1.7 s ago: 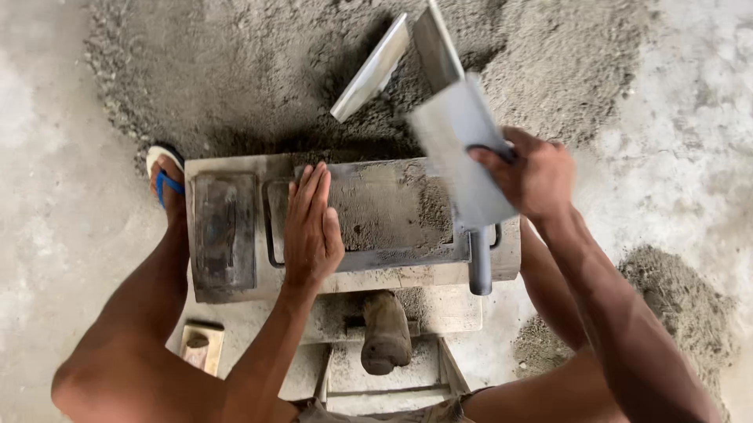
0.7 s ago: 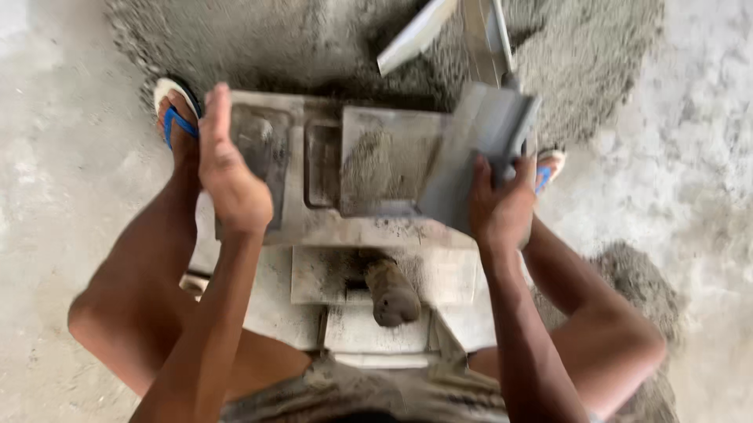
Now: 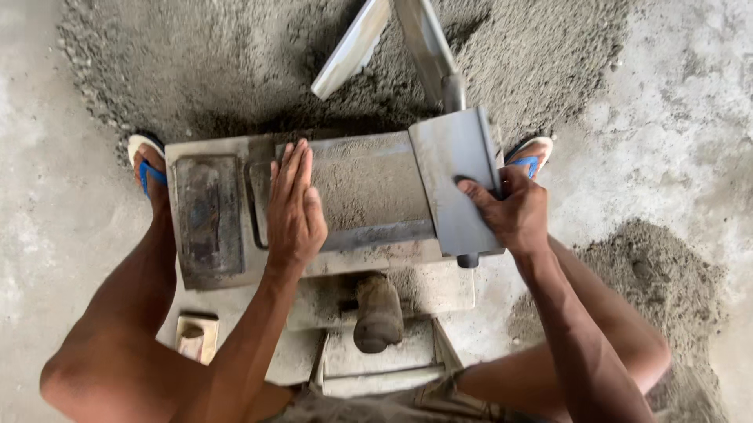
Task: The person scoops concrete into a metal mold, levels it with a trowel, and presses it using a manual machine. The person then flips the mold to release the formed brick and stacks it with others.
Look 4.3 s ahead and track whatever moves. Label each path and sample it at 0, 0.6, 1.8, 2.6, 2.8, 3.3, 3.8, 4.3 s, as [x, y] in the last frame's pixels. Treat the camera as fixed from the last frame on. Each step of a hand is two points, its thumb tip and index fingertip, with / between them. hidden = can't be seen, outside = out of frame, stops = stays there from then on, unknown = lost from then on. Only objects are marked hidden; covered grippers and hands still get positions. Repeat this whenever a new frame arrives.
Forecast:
flat gray metal trowel plate: [459, 182] [463, 183] outside hidden hidden hidden hidden hidden
dark metal press lid: [209, 217] [209, 217] [209, 217] [209, 217] [209, 217] [209, 217] [211, 210] [361, 187]
left hand: [310, 194]/[310, 155] [303, 198]/[305, 158] [710, 304]/[712, 310] [493, 121]/[491, 120] [469, 108]/[464, 110] [208, 173]/[206, 156] [221, 202]/[191, 210] [384, 219]/[359, 179]
right hand: [458, 192]/[488, 194] [460, 195]/[498, 187] outside [487, 240]/[480, 220] [497, 116]/[496, 93] [381, 239]/[386, 245] [432, 246]/[430, 240] [495, 204]/[479, 212]

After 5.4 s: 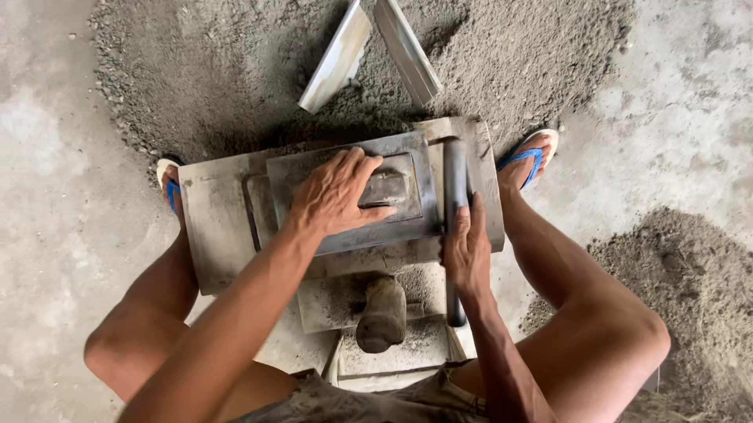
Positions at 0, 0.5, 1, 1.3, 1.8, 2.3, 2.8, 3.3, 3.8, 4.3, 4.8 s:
rectangular metal mold with handles: [353, 194] [353, 194] [353, 194] [353, 194] [353, 194] [353, 194] [353, 194] [367, 204] [368, 190] [372, 196] [400, 314]
dark metal press lid: [371, 192] [358, 190] [348, 197] [345, 195] [354, 192] [357, 192] [364, 192] [354, 196] [354, 196] [353, 179] [381, 329]
steel pipe: [455, 229] [358, 246] [329, 219] [380, 224] [372, 244] [381, 241] [368, 254] [487, 190] [466, 181] stops
left hand: [391, 217]/[376, 169] [337, 241]/[309, 179] [339, 244]/[314, 179] [338, 243]/[314, 180] [338, 242]/[311, 181] [339, 238]/[312, 180] [342, 240]/[314, 179] [247, 187]/[257, 184] [246, 176]/[259, 180] [246, 190]/[261, 202] [301, 249]/[307, 261]
right hand: [466, 217]/[474, 204] [327, 216]/[341, 241] [347, 234]/[303, 226] [348, 218]/[357, 230] [352, 207]/[354, 240] [362, 211]/[365, 246] [336, 233]/[353, 259] [471, 179]/[491, 194] [444, 140]/[438, 137] [406, 94]/[407, 102] [501, 310]/[486, 313]

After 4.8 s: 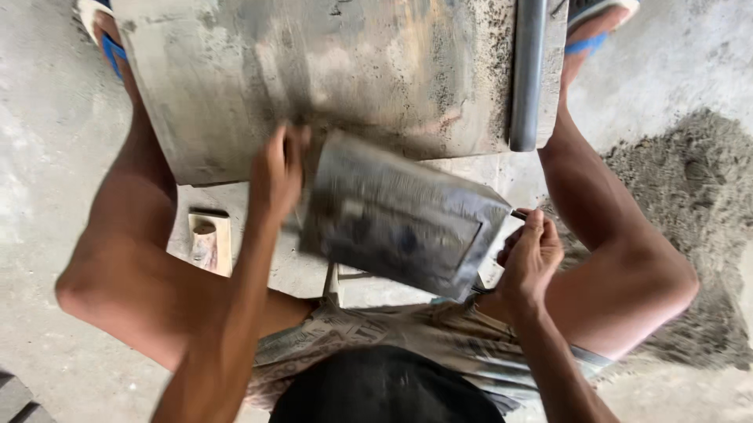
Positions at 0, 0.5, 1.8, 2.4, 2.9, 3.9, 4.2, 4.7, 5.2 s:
rectangular metal mold with handles: [402, 217] [400, 212] [398, 165] stops
dark metal press lid: [394, 235] [411, 285] [348, 223] [161, 98] [186, 71] stops
left hand: [299, 135]/[306, 152] [318, 187]/[324, 198] [376, 248]/[338, 205] [209, 98]/[149, 94] [313, 229]/[334, 235] unknown
right hand: [543, 220]/[522, 222] [488, 178]/[476, 187] [395, 243]/[373, 214] [220, 96]/[170, 63] [464, 208]/[461, 219] unknown

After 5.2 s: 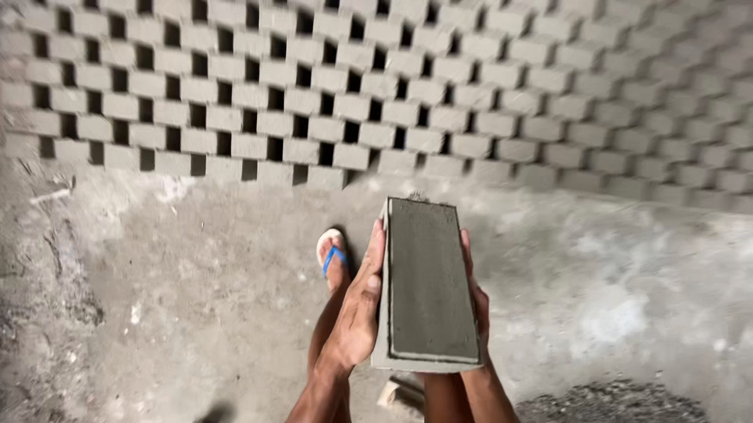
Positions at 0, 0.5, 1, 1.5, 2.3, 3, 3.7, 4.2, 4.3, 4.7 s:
fresh gray concrete brick: [426, 283] [232, 137] [166, 101] [160, 95] [130, 94] hidden hidden hidden hidden hidden
black rectangular base plate: hidden [214, 206] [143, 135] [136, 123] [160, 212] [425, 292] outside outside outside [606, 417]
left hand: [377, 285]/[382, 236] [137, 126]/[151, 95] [79, 74]/[95, 58] [60, 57]/[94, 64] [113, 193]/[137, 180] [342, 273]/[334, 270] outside/[619, 414] outside outside/[608, 422] [604, 417]/[599, 386]
right hand: [464, 273]/[449, 249] [255, 124]/[248, 95] [154, 70]/[159, 60] [140, 69]/[157, 74] [180, 182]/[182, 183] [426, 331]/[456, 340] outside outside outside outside

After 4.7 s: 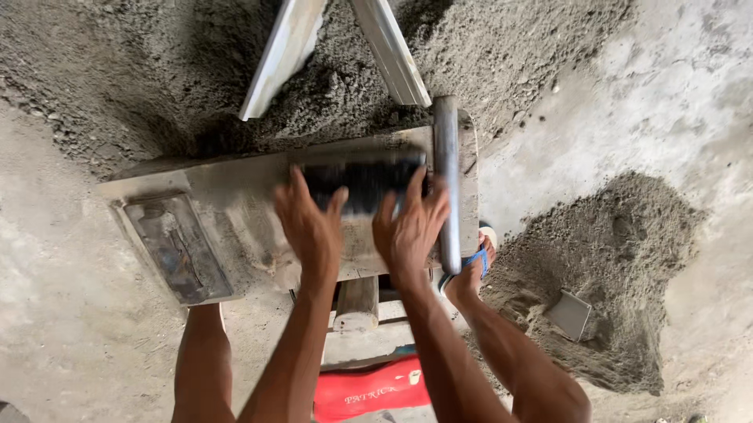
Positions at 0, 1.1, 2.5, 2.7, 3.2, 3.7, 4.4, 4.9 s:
rectangular metal mold with handles: [359, 300] [359, 300] [337, 351] [320, 280] [328, 232] [325, 240] stops
metal scoop plate: [282, 53] [282, 53] [282, 53] [282, 53] [282, 53] [282, 53] [290, 43] [143, 57]
metal scoop plate: [391, 49] [391, 49] [391, 49] [391, 49] [391, 49] [391, 49] [369, 24] [365, 14]
black rectangular base plate: [359, 183] [327, 238] stops
left hand: [347, 198]/[294, 175] [251, 271]/[248, 263] [215, 341]/[239, 350] [186, 281]/[215, 278] [196, 229]/[219, 235] [235, 216]/[232, 187] [269, 67]/[259, 51] [153, 78]/[151, 77]
right hand: [391, 202]/[418, 174] [393, 248]/[392, 244] [449, 313]/[434, 317] [442, 246]/[428, 240] [447, 193]/[438, 192] [355, 242]/[367, 250] [378, 49]/[386, 56] [369, 36]/[383, 60]

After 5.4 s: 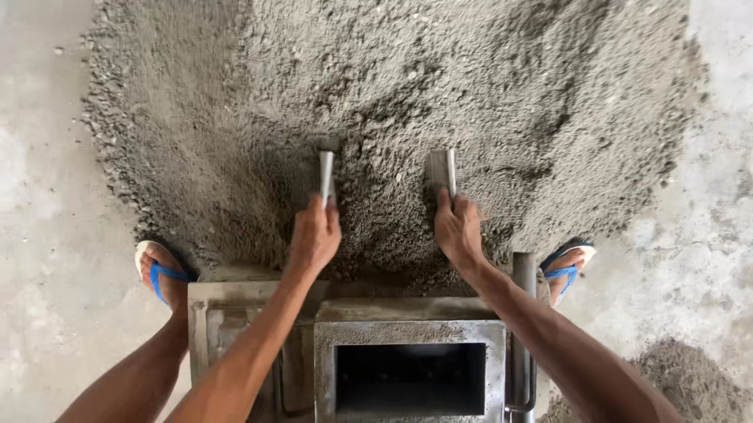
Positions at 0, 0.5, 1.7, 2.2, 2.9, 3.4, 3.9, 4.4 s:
metal scoop plate: [327, 188] [336, 205] [399, 396] [348, 211] [266, 257] [339, 353] [365, 391] [422, 420]
metal scoop plate: [444, 182] [469, 195] outside [441, 263] [379, 271] [400, 385] [468, 382] outside
left hand: [331, 213]/[331, 225] [343, 239]/[336, 222] [364, 411]/[380, 391] [348, 229]/[340, 210] [257, 273]/[239, 243] [332, 421]/[322, 370] outside/[351, 411] outside/[425, 416]
right hand: [445, 201]/[434, 226] [468, 221]/[469, 224] outside [470, 277]/[458, 268] [384, 267]/[382, 255] [439, 419]/[407, 405] outside/[486, 401] outside

